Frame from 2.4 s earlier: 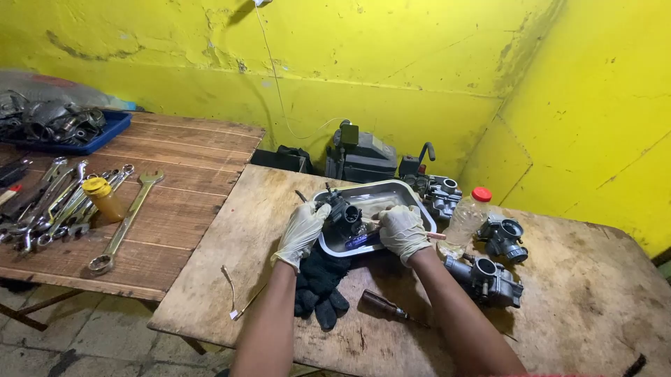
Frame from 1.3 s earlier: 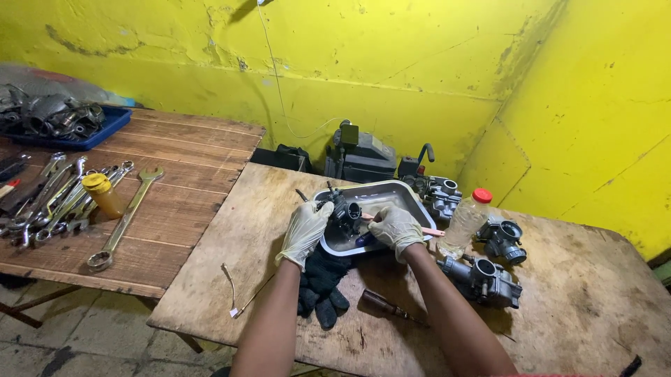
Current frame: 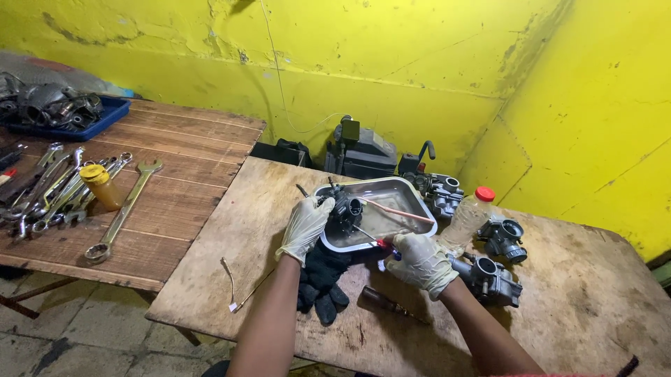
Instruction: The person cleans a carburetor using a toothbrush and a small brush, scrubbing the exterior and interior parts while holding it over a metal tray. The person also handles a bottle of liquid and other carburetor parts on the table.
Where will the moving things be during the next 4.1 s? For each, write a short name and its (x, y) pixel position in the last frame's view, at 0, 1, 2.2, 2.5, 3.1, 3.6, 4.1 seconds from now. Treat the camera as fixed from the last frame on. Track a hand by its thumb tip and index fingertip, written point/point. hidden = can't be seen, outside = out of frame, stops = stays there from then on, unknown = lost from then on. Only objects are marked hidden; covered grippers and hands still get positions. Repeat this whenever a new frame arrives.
right hand: (386, 259)/(388, 249) (385, 253)/(390, 249) (384, 249)/(376, 241) (382, 248)/(381, 241) (384, 249)/(383, 242) (383, 249)/(386, 243) (384, 247)/(380, 241)

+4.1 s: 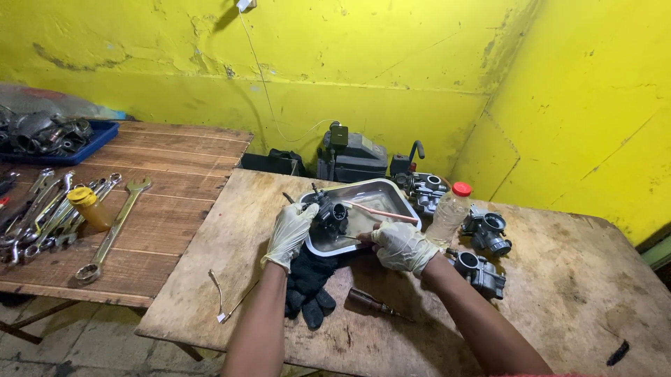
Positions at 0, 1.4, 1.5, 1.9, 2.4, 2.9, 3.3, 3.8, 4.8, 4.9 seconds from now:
screwdriver with blue and red handle: (369, 240) (362, 248) (362, 249) (360, 250) (354, 249) (374, 238) (361, 251) stops
left hand: (316, 208)/(311, 211) (316, 210)/(314, 218) (316, 210)/(313, 216) (317, 210)/(313, 218) (317, 211)/(314, 219) (317, 210)/(314, 217) (317, 210)/(316, 218) (315, 207)/(301, 224) (316, 211)/(314, 217) (317, 211)/(315, 217)
right hand: (369, 249)/(366, 243) (369, 262)/(364, 253) (369, 263)/(364, 255) (367, 268)/(365, 260) (361, 265)/(362, 260) (376, 248)/(376, 242) (368, 266)/(357, 251) (367, 263)/(352, 239) (363, 265)/(352, 247) (364, 265)/(356, 248)

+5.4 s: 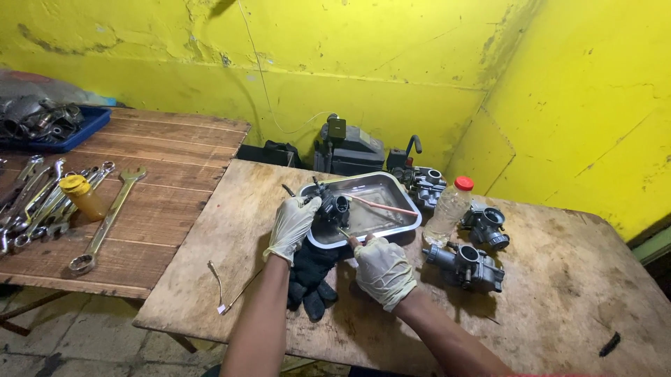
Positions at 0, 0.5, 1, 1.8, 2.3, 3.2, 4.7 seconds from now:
screwdriver with blue and red handle: (356, 244) (355, 245) (358, 244) (357, 245) (356, 245) (372, 225) (372, 220)
left hand: (319, 203)/(315, 210) (319, 202)/(316, 209) (319, 202)/(316, 211) (319, 203)/(316, 210) (319, 204)/(316, 211) (316, 202)/(313, 207) (327, 196)/(315, 185)
right hand: (363, 256)/(352, 239) (361, 255)/(351, 239) (364, 264)/(354, 241) (365, 264)/(354, 239) (364, 259)/(354, 242) (377, 232)/(377, 230) (375, 223)/(376, 218)

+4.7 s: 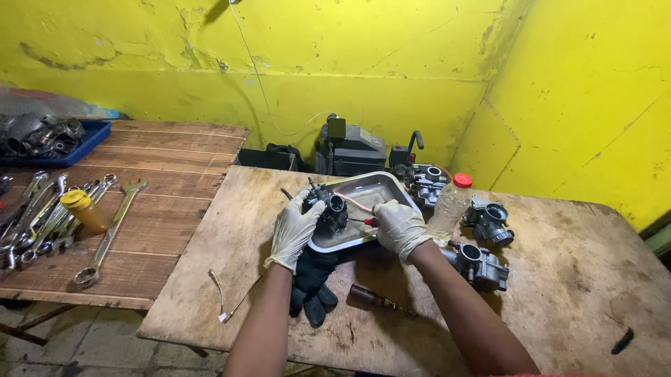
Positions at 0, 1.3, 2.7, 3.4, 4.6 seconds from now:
pink toothbrush: (363, 207) (360, 196) (354, 218) (355, 227) (349, 236)
screwdriver with blue and red handle: (372, 222) (354, 212) (354, 212) (354, 212) (365, 191)
right hand: (376, 224)/(377, 219) (360, 204)/(366, 198) (356, 222)/(356, 220) (359, 222)/(358, 204) (371, 175)/(378, 168)

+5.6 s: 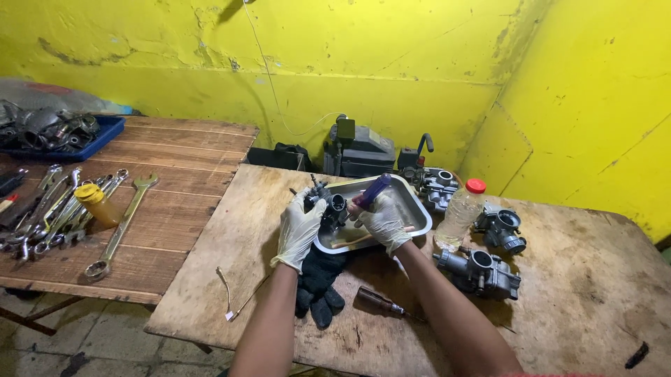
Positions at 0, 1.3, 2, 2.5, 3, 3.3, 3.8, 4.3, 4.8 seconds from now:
screwdriver with blue and red handle: (365, 198) (363, 205) (364, 206) (367, 204) (367, 204) (366, 205) stops
right hand: (347, 207)/(350, 199) (348, 215)/(349, 212) (347, 216)/(347, 214) stops

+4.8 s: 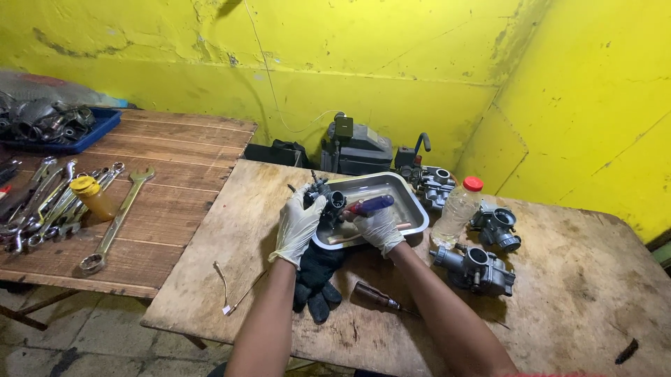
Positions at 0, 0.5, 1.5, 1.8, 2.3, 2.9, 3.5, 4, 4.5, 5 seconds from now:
right hand: (342, 215)/(340, 210) (342, 211)/(342, 208) (350, 217)/(345, 211) (343, 219)/(337, 212) (338, 219)/(335, 212) (339, 220)/(338, 216) (355, 208)/(357, 203) (349, 211)/(349, 206) (355, 209)/(347, 202) (349, 213)/(344, 207)

